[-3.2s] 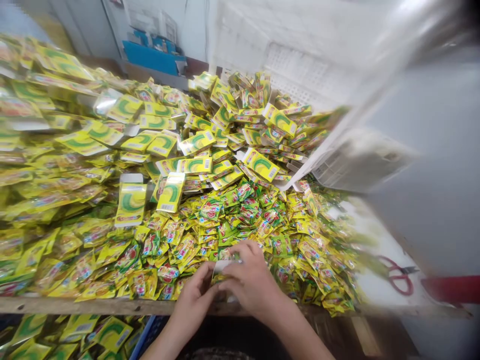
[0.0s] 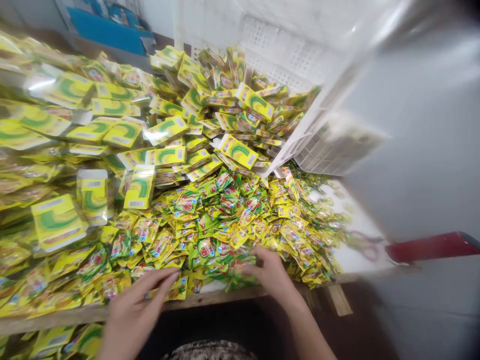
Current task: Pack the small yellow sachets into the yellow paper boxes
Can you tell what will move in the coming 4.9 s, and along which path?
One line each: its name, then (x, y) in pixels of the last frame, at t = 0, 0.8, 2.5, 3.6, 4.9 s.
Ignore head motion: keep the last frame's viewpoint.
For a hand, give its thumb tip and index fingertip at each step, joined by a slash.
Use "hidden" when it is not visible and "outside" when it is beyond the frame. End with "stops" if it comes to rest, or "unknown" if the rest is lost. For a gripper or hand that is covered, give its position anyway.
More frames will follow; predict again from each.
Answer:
yellow paper box: (58, 222) (58, 222) (141, 264) (195, 273) (200, 279)
bunch of small yellow-green sachets: (241, 268) (239, 242) (218, 241) hidden hidden
left hand: (174, 281)/(174, 273) (237, 240)/(232, 250) (130, 254)/(134, 248) (200, 280)/(202, 263) (193, 273)/(194, 280)
right hand: (244, 268)/(247, 262) (241, 232)/(245, 236) (212, 244)/(214, 236) (199, 277)/(186, 277) (213, 269)/(217, 257)

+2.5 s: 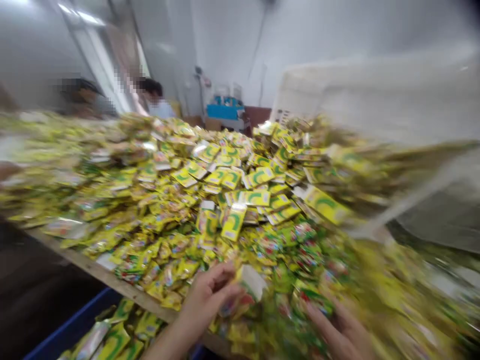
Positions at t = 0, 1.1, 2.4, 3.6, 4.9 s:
yellow paper box: (242, 293) (282, 329) (292, 342) (285, 336) (291, 334)
left hand: (237, 280)/(237, 274) (288, 343)/(288, 319) (285, 329)/(284, 339) (289, 319)/(284, 312) (289, 329)/(290, 314)
right hand: (309, 304)/(305, 292) (289, 338)/(278, 331) (310, 338)/(309, 322) (291, 315)/(288, 312) (303, 330)/(300, 322)

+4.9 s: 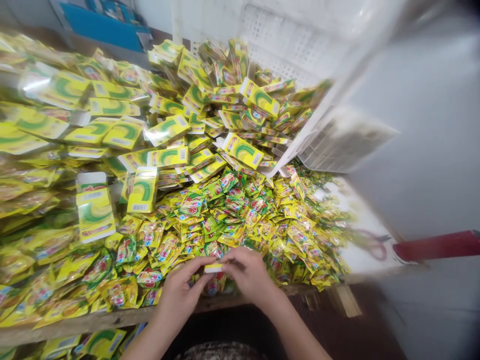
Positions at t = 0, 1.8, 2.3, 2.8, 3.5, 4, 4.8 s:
yellow paper box: (143, 190) (143, 190) (143, 190) (143, 190) (144, 187) (203, 270) (215, 276)
bunch of small yellow-green sachets: hidden (232, 237) (247, 241) (242, 264) (208, 267) (209, 243) hidden
right hand: (222, 270)/(220, 265) (229, 238)/(233, 230) (252, 238)/(255, 232) (244, 261)/(251, 257) (209, 262)/(217, 266) (213, 247)/(215, 251) (222, 278)/(222, 284)

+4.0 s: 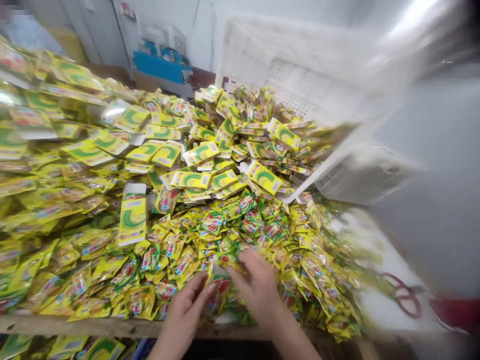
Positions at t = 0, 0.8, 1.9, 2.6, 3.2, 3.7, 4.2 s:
yellow paper box: (218, 288) (230, 296) (229, 303) (232, 299) hidden hidden hidden
bunch of small yellow-green sachets: hidden hidden hidden hidden (278, 226) (268, 229) (239, 254)
left hand: (218, 285)/(221, 277) (232, 304)/(235, 288) (226, 308)/(233, 301) (224, 313)/(237, 297) unknown
right hand: (234, 267)/(236, 271) (239, 300)/(238, 307) (236, 305)/(234, 300) (269, 255)/(266, 252) (276, 227)/(280, 225) (269, 231)/(271, 229) (247, 255)/(245, 249)

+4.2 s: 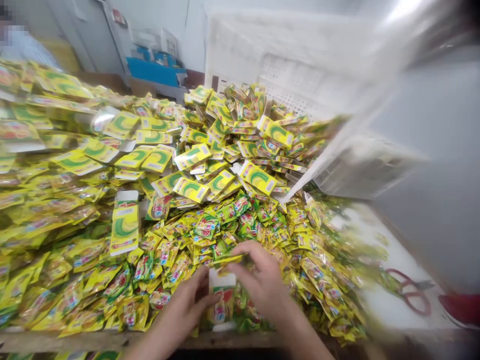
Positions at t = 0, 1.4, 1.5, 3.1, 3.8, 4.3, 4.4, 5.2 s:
yellow paper box: (222, 295) (220, 301) (220, 309) (225, 304) (233, 315) hidden hidden hidden
bunch of small yellow-green sachets: (229, 261) (225, 288) (221, 296) hidden hidden hidden hidden hidden
bunch of small yellow-green sachets: hidden hidden hidden hidden hidden (302, 248) (308, 258) (212, 296)
left hand: (221, 294)/(222, 282) (223, 309)/(226, 290) (223, 309)/(227, 294) (220, 302)/(224, 293) (227, 324)/(248, 315) unknown
right hand: (238, 262)/(236, 256) (232, 293)/(225, 287) (223, 298)/(220, 302) (227, 302)/(228, 297) (260, 243)/(263, 236) (302, 244)/(305, 246) (300, 255)/(306, 258) (217, 294)/(221, 293)

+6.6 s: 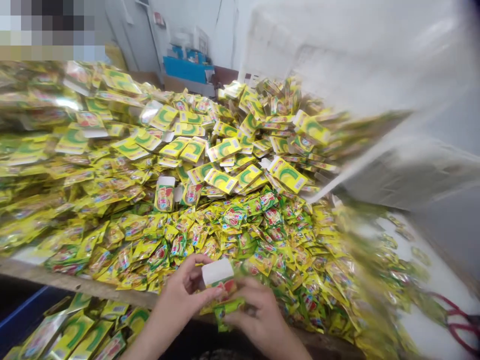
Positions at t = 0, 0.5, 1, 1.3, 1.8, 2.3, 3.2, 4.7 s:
yellow paper box: (221, 283) (250, 284) (247, 289) (242, 292) (244, 284) (238, 301) (240, 295) (240, 285)
bunch of small yellow-green sachets: (229, 313) (261, 280) (250, 281) (240, 280) hidden hidden hidden hidden
left hand: (223, 289)/(217, 269) (251, 287)/(251, 268) (250, 291)/(251, 292) (241, 288)/(246, 272) (243, 289)/(247, 273) (236, 294)/(242, 292) (237, 300)/(245, 291) (243, 289)/(242, 272)
right hand: (226, 322)/(222, 308) (265, 285)/(257, 274) (254, 291)/(253, 288) (248, 289)/(237, 274) (238, 306)/(242, 291) (243, 304)/(248, 295) (250, 294)/(247, 292) (249, 280)/(245, 282)

